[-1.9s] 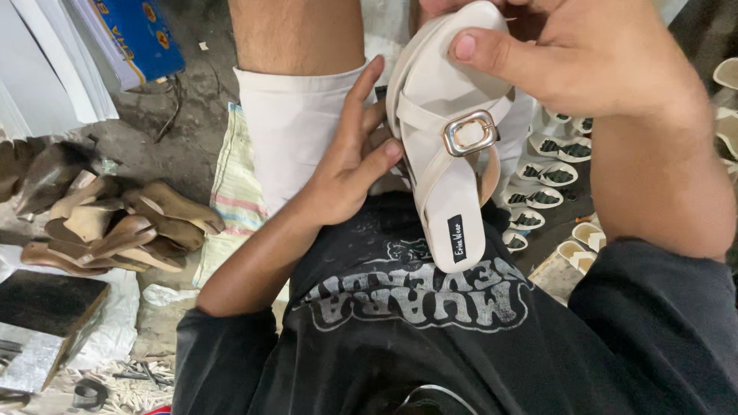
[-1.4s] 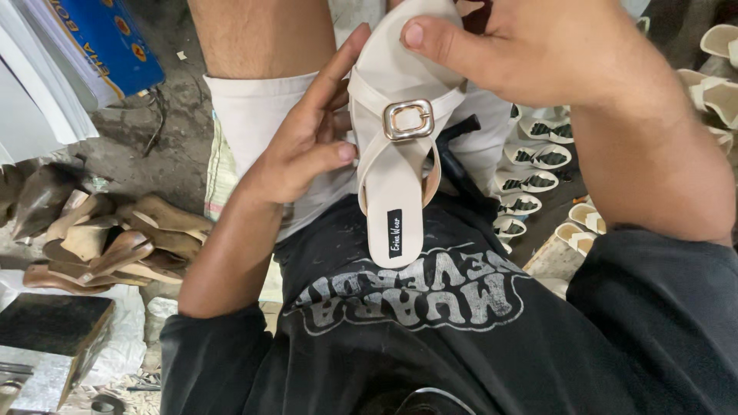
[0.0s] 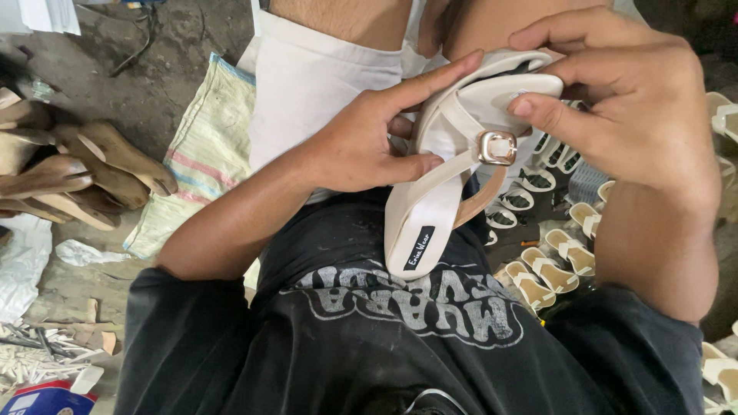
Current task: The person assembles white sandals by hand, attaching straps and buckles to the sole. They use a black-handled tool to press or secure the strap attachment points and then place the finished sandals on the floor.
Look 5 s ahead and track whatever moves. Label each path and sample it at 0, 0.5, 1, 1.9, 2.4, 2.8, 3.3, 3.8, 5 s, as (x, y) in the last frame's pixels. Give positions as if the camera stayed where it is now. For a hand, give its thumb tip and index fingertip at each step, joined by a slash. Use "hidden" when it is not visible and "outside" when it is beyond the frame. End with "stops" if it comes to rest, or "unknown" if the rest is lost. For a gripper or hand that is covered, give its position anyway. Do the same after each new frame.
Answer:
white wedge sandal with buckle: (450, 161) (455, 170) (499, 159) (526, 189) (524, 78) (559, 52) outside (522, 36) (440, 143)
black-handled cobbler's hammer: (475, 200) (475, 200) (475, 200) (475, 200) (475, 200) (475, 200) (475, 200) (475, 200) (483, 175)
left hand: (438, 168)/(462, 60) (446, 151)/(465, 85) (481, 132)/(490, 62) (557, 136)/(552, 78) (489, 44)/outside (509, 56)/outside (533, 21)/outside outside (448, 41)/outside
right hand: (514, 103)/(529, 80) (516, 126)/(534, 97) (566, 107)/(626, 65) (596, 128)/(626, 72) (566, 119)/(591, 108) (592, 96)/(599, 111) (595, 71)/(604, 74) (561, 74)/(586, 83) (472, 187)/(494, 137)

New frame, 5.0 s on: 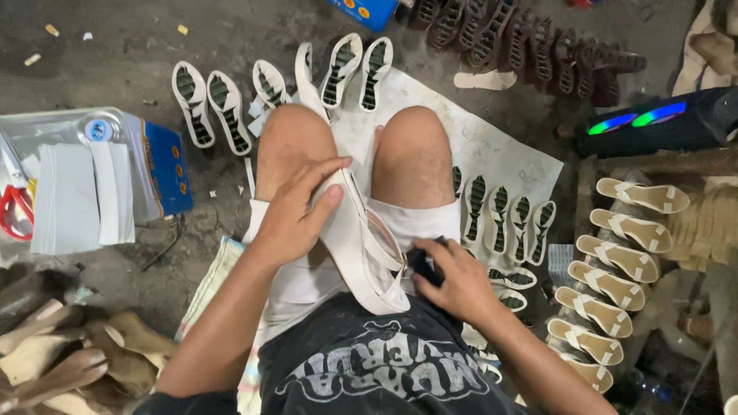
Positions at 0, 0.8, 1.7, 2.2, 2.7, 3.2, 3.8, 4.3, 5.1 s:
white wedge sandal with buckle: (360, 242) (335, 250) (345, 242) (352, 255) (417, 220) (462, 240) (465, 241) (462, 241) (460, 247)
black-handled cobbler's hammer: (424, 265) (400, 246) (405, 227) (442, 224) (533, 334) (551, 336) (543, 332) (546, 337) (537, 312)
left hand: (339, 187)/(343, 159) (341, 181)/(339, 183) (356, 190)/(345, 177) (378, 253)/(363, 188) (431, 245)/(465, 214) (468, 265)/(499, 241) (472, 290)/(500, 246) (456, 278)/(495, 251) (452, 287)/(494, 262)
right hand: (418, 276)/(417, 236) (366, 237)/(368, 225) (366, 218)/(369, 210) (397, 224)/(396, 210) (472, 308)/(481, 295) (498, 317)/(505, 305) (490, 317)/(498, 305) (496, 322)/(502, 309) (489, 311)/(491, 300)

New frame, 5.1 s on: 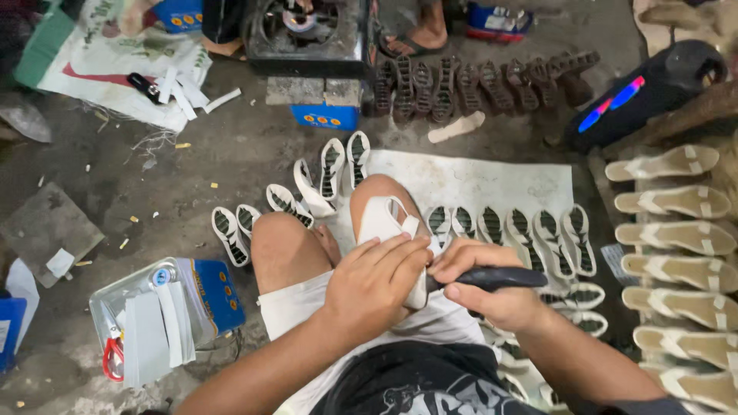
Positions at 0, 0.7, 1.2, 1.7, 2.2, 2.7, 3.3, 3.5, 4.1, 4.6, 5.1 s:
white wedge sandal with buckle: (394, 242) (409, 271) (361, 269) (356, 257) (355, 262) (363, 275) (359, 272) (362, 270) (348, 272) (353, 272) (356, 287)
black-handled cobbler's hammer: (489, 278) (499, 335) (454, 314) (456, 318) (458, 326) (443, 316) (432, 296) (427, 285) (423, 275) (433, 293) (426, 294)
left hand: (406, 279)/(423, 244) (387, 302)/(393, 277) (387, 308)/(383, 285) (387, 307)/(379, 281) (385, 305)/(377, 278) (387, 303)/(368, 272) (379, 302)/(370, 276) (383, 302)/(375, 278) (366, 289)/(372, 280) (353, 282)/(378, 280) (374, 316)/(359, 289)
right hand: (445, 291)/(443, 280) (440, 351)/(459, 299) (420, 321)/(417, 313) (426, 330)/(423, 323) (424, 331)/(421, 324) (418, 323)/(424, 314) (407, 306)/(406, 295) (400, 299)/(397, 287) (403, 292)/(404, 284) (402, 305)/(404, 295) (403, 312)/(405, 301)

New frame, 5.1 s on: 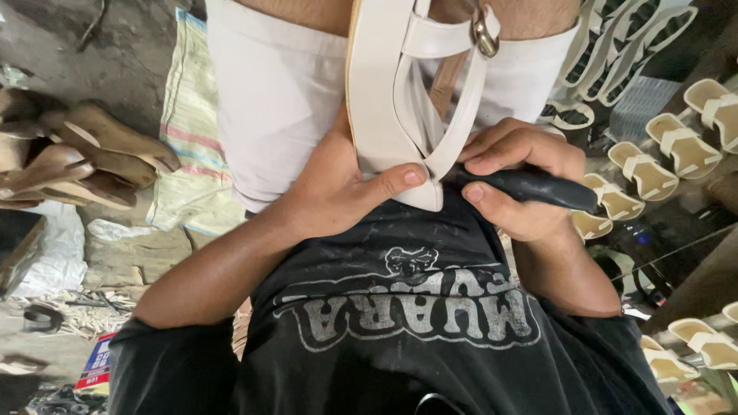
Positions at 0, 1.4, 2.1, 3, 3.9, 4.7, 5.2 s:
white wedge sandal with buckle: (404, 98) (388, 78) (390, 99) (393, 91) (384, 89) (376, 91) (383, 126)
black-handled cobbler's hammer: (525, 184) (524, 142) (483, 132) (551, 107) (497, 105) (499, 97) (597, 17)
left hand: (420, 175)/(399, 97) (393, 14)/outside (382, 1)/outside outside outside outside (441, 131)/outside
right hand: (467, 188)/(476, 169) (456, 148)/(457, 129) (418, 115)/(434, 100) (501, 117)/(518, 98) (408, 93)/(431, 70) (423, 89)/(438, 67) (478, 5)/outside

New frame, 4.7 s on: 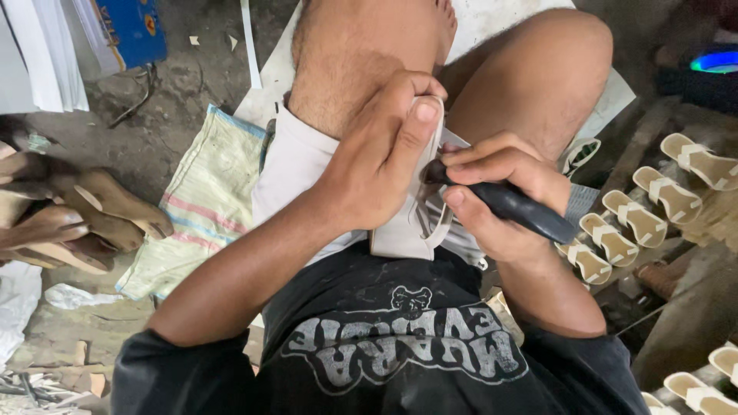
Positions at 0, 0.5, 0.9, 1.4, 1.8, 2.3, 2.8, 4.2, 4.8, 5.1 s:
white wedge sandal with buckle: (415, 184) (432, 219) (562, 263) (527, 201) (503, 184) (485, 192) (430, 159) (455, 136) (468, 104) (458, 107)
black-handled cobbler's hammer: (507, 202) (580, 175) (682, 397) (601, 365) (595, 354) (559, 344) (477, 326) (526, 267) (517, 213) (518, 202)
left hand: (421, 110)/(432, 98) (478, 231)/(466, 120) (537, 282)/(653, 278) (509, 269)/(552, 282) (481, 260)/(512, 277) (457, 278)/(509, 295) (392, 194)/(418, 179) (416, 172)/(410, 110) (423, 166)/(407, 104) (424, 165)/(403, 103)
right hand: (451, 187)/(463, 173) (509, 156)/(512, 144) (606, 370)/(626, 338) (535, 335)/(554, 320) (531, 337)/(544, 318) (503, 342)/(515, 330) (434, 319)/(444, 311) (463, 235)/(477, 223) (456, 193)/(471, 179) (459, 188)/(472, 175)

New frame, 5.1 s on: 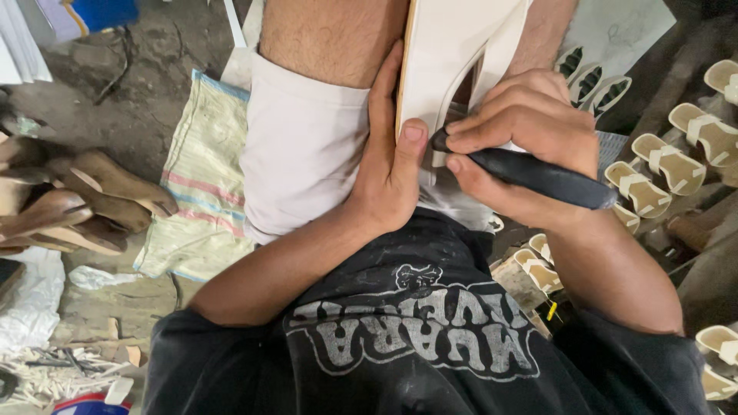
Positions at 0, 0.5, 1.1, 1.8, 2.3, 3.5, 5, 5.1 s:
white wedge sandal with buckle: (452, 63) (446, 126) (437, 160) (436, 166) (430, 192) (308, 123) (472, 270) (465, 279)
black-handled cobbler's hammer: (525, 172) (550, 187) (505, 209) (474, 225) hidden hidden (344, 66) (344, 66)
left hand: (414, 133)/(390, 64) (439, 209)/(377, 97) (463, 108)/(436, 37) (445, 80)/(447, 47) (429, 48)/(472, 58) (203, 60)/(206, 29) outside outside
right hand: (456, 158)/(471, 142) (528, 199)/(524, 182) (462, 191)/(479, 181) (486, 237)/(482, 194) (464, 235)/(474, 205) (378, 159)/(373, 121) (460, 267)/(456, 254) (457, 279)/(453, 266)

